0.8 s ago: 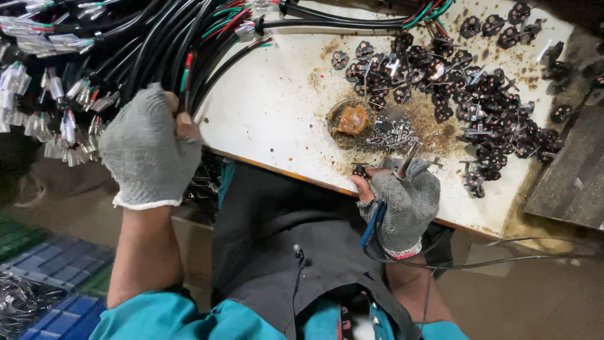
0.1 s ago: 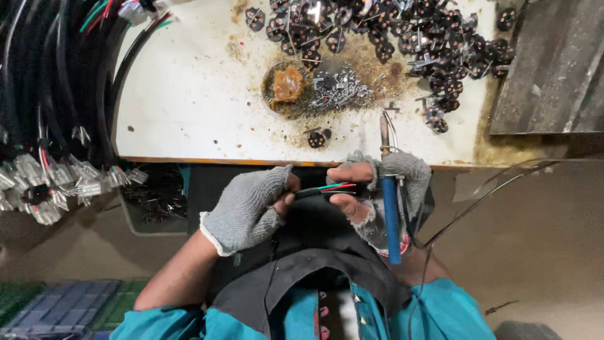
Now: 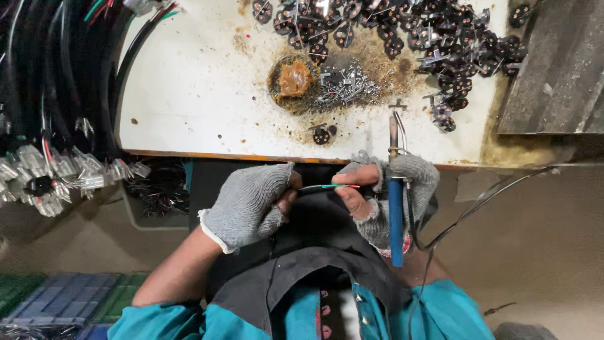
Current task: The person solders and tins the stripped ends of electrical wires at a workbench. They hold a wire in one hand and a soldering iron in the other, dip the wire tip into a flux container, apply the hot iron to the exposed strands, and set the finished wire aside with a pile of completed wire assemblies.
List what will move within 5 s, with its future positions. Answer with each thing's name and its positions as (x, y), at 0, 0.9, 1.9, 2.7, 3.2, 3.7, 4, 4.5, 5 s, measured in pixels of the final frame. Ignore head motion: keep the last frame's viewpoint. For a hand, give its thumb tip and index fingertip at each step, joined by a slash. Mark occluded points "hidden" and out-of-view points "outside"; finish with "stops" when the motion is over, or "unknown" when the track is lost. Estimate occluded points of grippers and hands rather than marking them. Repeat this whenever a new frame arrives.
blue-handled soldering iron: (395, 187) (402, 178) (372, 179) (369, 159) (371, 163) (363, 195) stops
black cable with red and green wires: (316, 188) (288, 171) (283, 176) (250, 104) (283, 157) (300, 150) (305, 148) stops
left hand: (290, 200)/(294, 187) (305, 179)/(300, 175) (291, 170)/(281, 169) (276, 109)/(261, 103) (295, 159)/(290, 155) (305, 160)/(301, 149) (307, 158)/(299, 148) (304, 161)/(297, 147) (309, 146)/(301, 145)
right hand: (335, 192)/(343, 180) (341, 171)/(349, 162) (327, 167)/(342, 152) (333, 145)/(338, 135) (326, 172)/(341, 143) (342, 191)/(349, 175) (344, 192)/(342, 180) stops

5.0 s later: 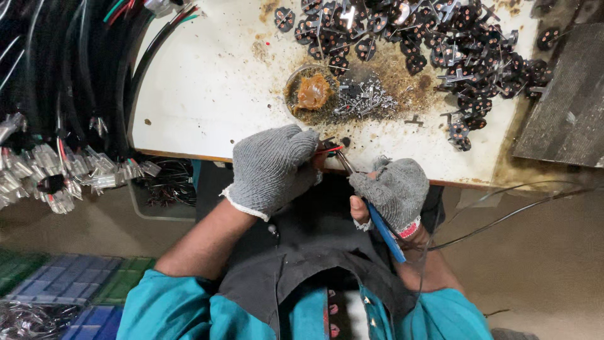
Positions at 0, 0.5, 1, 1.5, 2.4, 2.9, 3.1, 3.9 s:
blue-handled soldering iron: (370, 205) (363, 204) (371, 203) (366, 203) (386, 195) (390, 164) (392, 158) (388, 160)
right hand: (350, 196)/(353, 185) (352, 193)/(350, 188) (351, 192)/(352, 186) (352, 192)/(353, 185) (363, 187)/(375, 170) (354, 162)/(380, 140) (352, 156)/(372, 134) (338, 157)/(351, 148)

